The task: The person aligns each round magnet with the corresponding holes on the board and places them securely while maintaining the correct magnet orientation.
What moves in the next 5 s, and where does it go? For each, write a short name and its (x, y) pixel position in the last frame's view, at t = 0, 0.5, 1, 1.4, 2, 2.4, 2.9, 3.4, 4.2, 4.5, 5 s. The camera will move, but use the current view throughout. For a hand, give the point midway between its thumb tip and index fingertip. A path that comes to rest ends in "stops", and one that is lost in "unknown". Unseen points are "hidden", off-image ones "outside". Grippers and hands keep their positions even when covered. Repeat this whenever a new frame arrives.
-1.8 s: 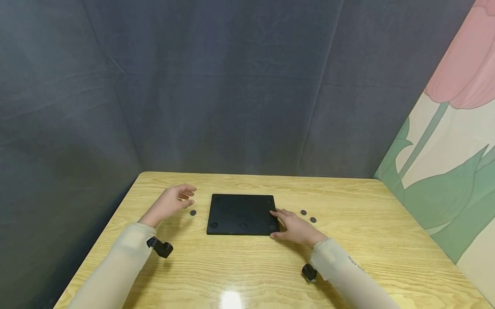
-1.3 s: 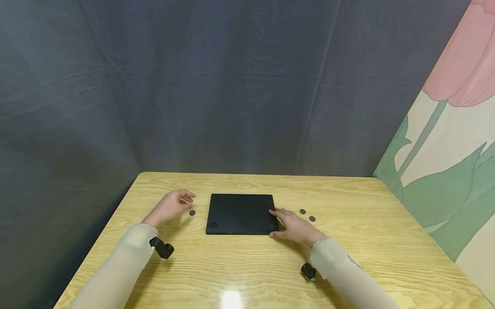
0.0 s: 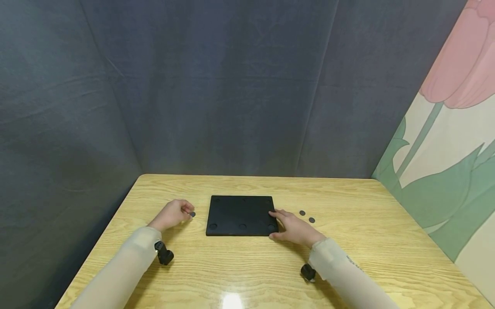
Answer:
round dark gray magnet: (193, 214) (192, 214) (193, 214) (192, 213) (192, 213) (192, 213) (192, 212) (195, 211) (209, 208) (212, 210) (214, 215)
left hand: (197, 214) (198, 215) (198, 214) (198, 214) (198, 214) (198, 215) (198, 214) (201, 213) (214, 210) (217, 212) (220, 218)

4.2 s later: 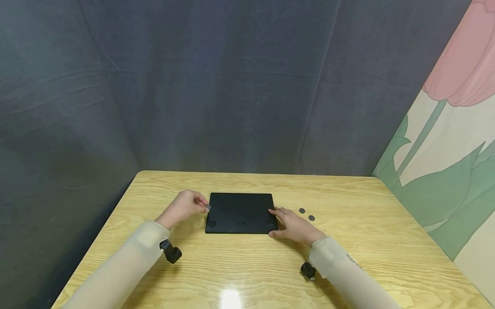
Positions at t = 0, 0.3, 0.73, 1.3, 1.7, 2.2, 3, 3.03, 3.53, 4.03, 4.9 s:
round dark gray magnet: (208, 207) (211, 209) (213, 213) (215, 219) (215, 221) stops
left hand: (213, 209) (216, 211) (219, 216) (220, 222) stops

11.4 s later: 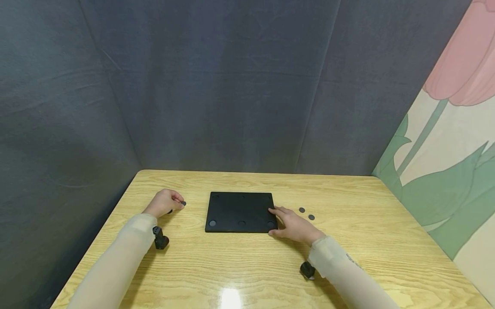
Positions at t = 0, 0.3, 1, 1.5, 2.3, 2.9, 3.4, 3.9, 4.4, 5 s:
round dark gray magnet: (183, 203) (183, 203) (183, 203) (184, 202) (200, 194) (207, 191) (212, 188) (214, 191) (216, 194) (216, 196)
left hand: (189, 204) (189, 205) (189, 205) (190, 203) (205, 195) (212, 193) (218, 190) (220, 193) (222, 194) (222, 196)

